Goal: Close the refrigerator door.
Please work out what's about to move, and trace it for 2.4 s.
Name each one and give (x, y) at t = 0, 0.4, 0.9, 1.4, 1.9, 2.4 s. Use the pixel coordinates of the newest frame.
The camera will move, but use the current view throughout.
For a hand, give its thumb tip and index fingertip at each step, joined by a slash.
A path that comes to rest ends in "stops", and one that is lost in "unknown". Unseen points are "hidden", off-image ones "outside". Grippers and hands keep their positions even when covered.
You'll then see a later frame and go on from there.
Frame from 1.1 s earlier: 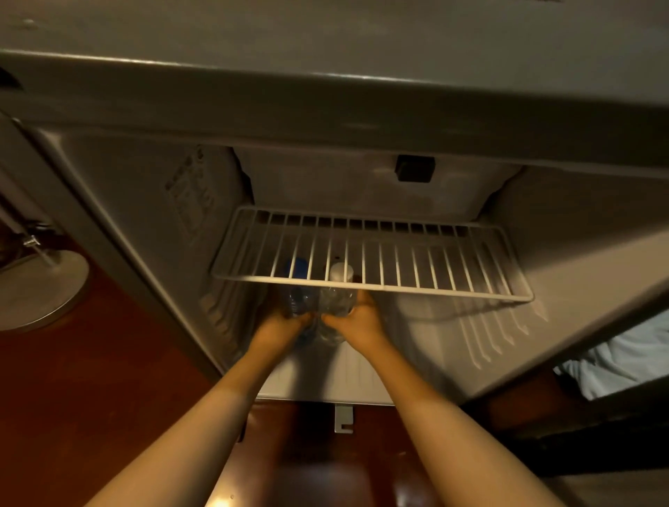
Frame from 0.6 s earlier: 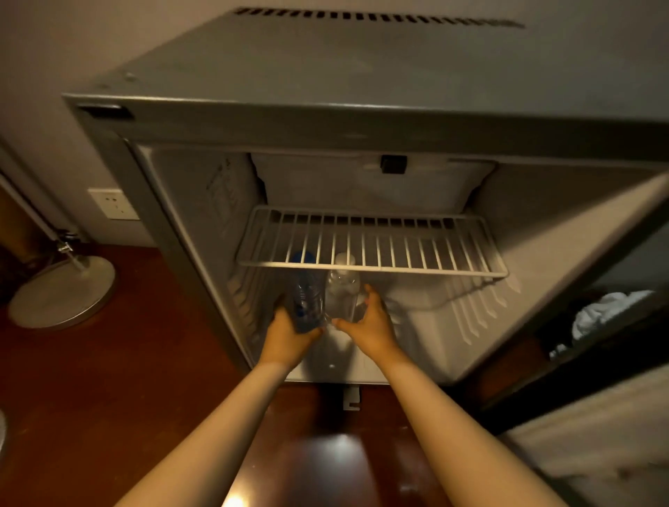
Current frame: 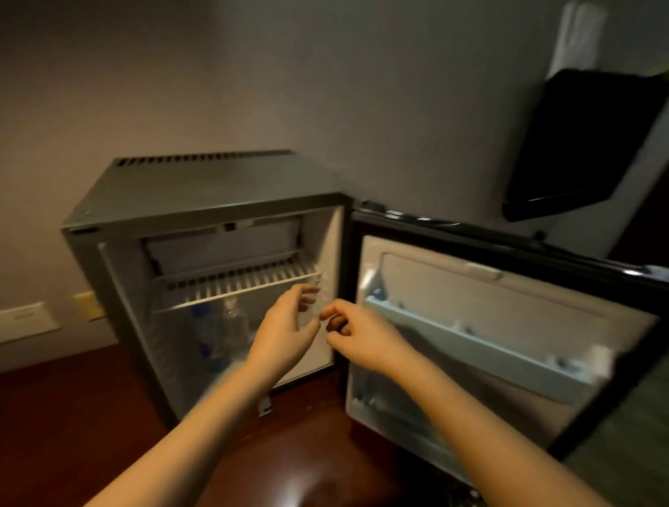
black mini refrigerator door: (486, 350) (487, 357) (508, 369) (330, 434) (261, 344) (253, 330)
left hand: (318, 313)/(320, 286) (527, 273)/(538, 229) (540, 275)/(537, 243) (330, 313)/(308, 283) (221, 282)/(191, 224) (215, 272)/(186, 215)
right hand: (326, 333)/(316, 315) (538, 234)/(520, 218) (532, 231)/(512, 243) (323, 270)/(319, 274) (233, 271)/(228, 221) (224, 260)/(226, 210)

